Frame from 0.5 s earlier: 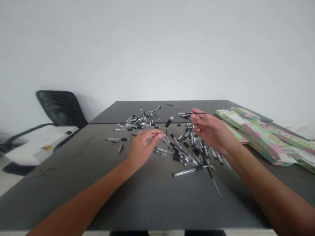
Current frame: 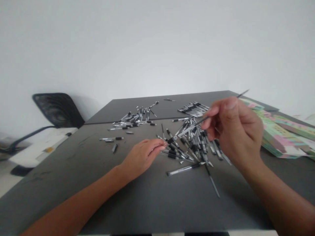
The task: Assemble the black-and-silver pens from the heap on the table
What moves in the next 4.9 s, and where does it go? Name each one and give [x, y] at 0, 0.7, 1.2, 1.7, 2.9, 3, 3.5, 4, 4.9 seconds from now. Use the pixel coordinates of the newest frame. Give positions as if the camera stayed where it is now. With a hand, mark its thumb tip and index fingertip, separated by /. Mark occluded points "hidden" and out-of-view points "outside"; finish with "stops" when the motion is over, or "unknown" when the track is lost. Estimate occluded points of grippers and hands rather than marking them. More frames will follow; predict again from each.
clear pen barrel with black grip: [165, 144] [166, 146] [167, 146] [163, 140] [155, 130] [155, 130] [157, 130] [159, 132] [142, 134]
silver pen tip cone: hidden hidden hidden hidden hidden hidden hidden [206, 156] [161, 143]
left hand: [163, 146]/[167, 146] [164, 149]/[166, 147] [165, 149]/[166, 147] [162, 145]/[163, 144] [156, 136]/[155, 134] [156, 137]/[155, 134] [157, 137]/[156, 136] [159, 139]/[157, 137] [154, 138]/[150, 151]
right hand: [227, 97]/[207, 115] [227, 98]/[206, 117] [222, 101]/[203, 118] [190, 118]/[185, 105] [217, 159]/[213, 154] [217, 163]/[213, 159] [212, 169]/[213, 164] [209, 158]/[218, 160] [166, 145]/[163, 149]

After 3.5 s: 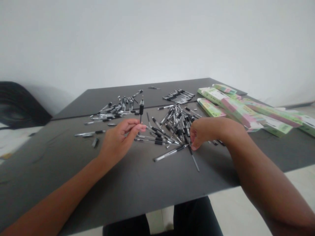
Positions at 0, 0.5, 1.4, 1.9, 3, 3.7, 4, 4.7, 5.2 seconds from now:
clear pen barrel with black grip: [141, 117] [143, 119] [123, 122] [124, 123] [140, 135] [147, 140] [146, 139] [147, 138] [150, 138]
silver pen tip cone: hidden [190, 138] [145, 130] hidden [161, 107] [156, 117] [159, 114] [155, 123] [160, 118]
left hand: [141, 125]/[140, 124] [143, 126]/[142, 125] [136, 125]/[133, 139] [152, 133]/[129, 138] [142, 133]/[138, 155] [145, 138]/[139, 159] [145, 137]/[138, 159] [145, 137]/[136, 161] [151, 140]/[149, 158]
right hand: [195, 149]/[195, 145] [193, 140]/[200, 140] [150, 131]/[148, 136] [154, 134]/[146, 131] [162, 104]/[156, 106] [156, 113]/[153, 116] [158, 109]/[156, 115] [156, 118]/[157, 121] [154, 118]/[154, 118]

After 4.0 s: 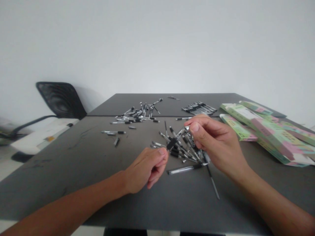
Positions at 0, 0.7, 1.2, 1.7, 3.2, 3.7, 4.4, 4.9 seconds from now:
clear pen barrel with black grip: [167, 149] [169, 149] [173, 150] [174, 150] [172, 151] [171, 150] [154, 130] [159, 136]
silver pen tip cone: [187, 128] [180, 136] [185, 132] [186, 133] [181, 131] [181, 129] [157, 111] [163, 117]
left hand: [166, 148]/[156, 168] [166, 147]/[154, 170] [173, 152]/[167, 170] [174, 152]/[170, 171] [174, 154]/[170, 175] [174, 154]/[169, 174] [156, 130]/[162, 137] [160, 134]/[164, 143]
right hand: [188, 125]/[182, 129] [182, 132]/[182, 135] [182, 132]/[179, 130] [185, 135]/[172, 126] [179, 134]/[170, 129] [179, 133]/[170, 130] [196, 132]/[199, 131] [207, 163]/[203, 162]

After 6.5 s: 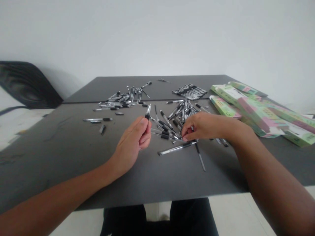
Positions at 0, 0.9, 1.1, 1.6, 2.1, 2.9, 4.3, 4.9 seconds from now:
clear pen barrel with black grip: [145, 124] [150, 129] [151, 129] [151, 130] [152, 130] [142, 122] [147, 125] [154, 131]
silver pen tip cone: [149, 109] [157, 115] [157, 116] [158, 117] [158, 117] [145, 107] [153, 111] [161, 119]
clear pen cap with black clip: hidden hidden hidden hidden hidden [167, 126] [160, 109] [167, 104]
left hand: [150, 117]/[148, 133] [157, 123]/[152, 139] [157, 124]/[153, 139] [157, 124]/[153, 140] [158, 124]/[153, 139] [147, 113]/[146, 129] [149, 119]/[151, 134] [155, 127]/[155, 142]
right hand: [185, 139]/[184, 139] [181, 142]/[180, 141] [181, 141]/[179, 140] [182, 140]/[178, 140] [181, 141]/[178, 139] [168, 126]/[165, 125] [157, 109]/[158, 116] [166, 100]/[159, 96]

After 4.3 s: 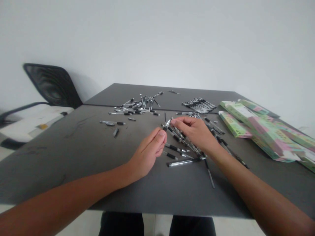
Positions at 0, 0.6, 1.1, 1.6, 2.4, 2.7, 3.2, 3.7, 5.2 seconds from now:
clear pen barrel with black grip: [162, 134] [167, 141] [167, 140] [167, 140] [167, 137] [167, 136] [167, 134] hidden [187, 109]
silver pen tip cone: [168, 123] [175, 130] [174, 130] [173, 130] hidden hidden hidden hidden hidden
clear pen cap with black clip: [173, 121] [181, 117] [180, 120] [179, 122] [175, 127] [175, 127] [175, 125] [230, 78] hidden
left hand: [165, 130]/[163, 144] [169, 137]/[167, 152] [170, 137]/[169, 151] [170, 137]/[169, 151] [170, 135]/[170, 147] [171, 135]/[168, 148] [170, 135]/[169, 148] [165, 132]/[178, 142] [173, 144]/[176, 154]
right hand: [171, 120]/[170, 126] [182, 114]/[175, 109] [183, 117]/[174, 114] [182, 119]/[174, 115] [181, 124]/[172, 124] [182, 125]/[174, 129] [177, 127]/[169, 123] [220, 82]/[205, 93] [190, 109]/[191, 107]

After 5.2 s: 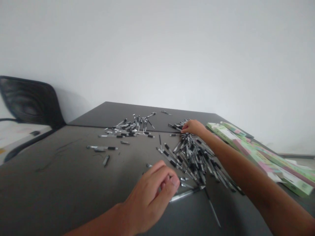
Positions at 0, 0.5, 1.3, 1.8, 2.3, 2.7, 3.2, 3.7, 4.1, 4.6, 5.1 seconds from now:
clear pen barrel with black grip: [102, 147] [102, 147] [102, 147] [102, 147] [102, 147] [102, 147] [107, 147] [110, 146] stops
left hand: [176, 178]/[178, 187] [180, 184]/[178, 189] [180, 192]/[178, 190] [157, 158]/[157, 173] [107, 127]/[106, 132] [97, 148]/[99, 143] [101, 149]/[102, 148] [106, 147]/[105, 146] stops
right hand: [182, 131]/[183, 128] [184, 131]/[184, 128] [184, 130]/[186, 128] [193, 117]/[196, 115] [174, 145]/[171, 143] [186, 144]/[182, 141] [183, 145]/[181, 142] [195, 161]/[199, 162] [206, 198]/[222, 199] [206, 194]/[222, 198] [209, 194]/[222, 199]

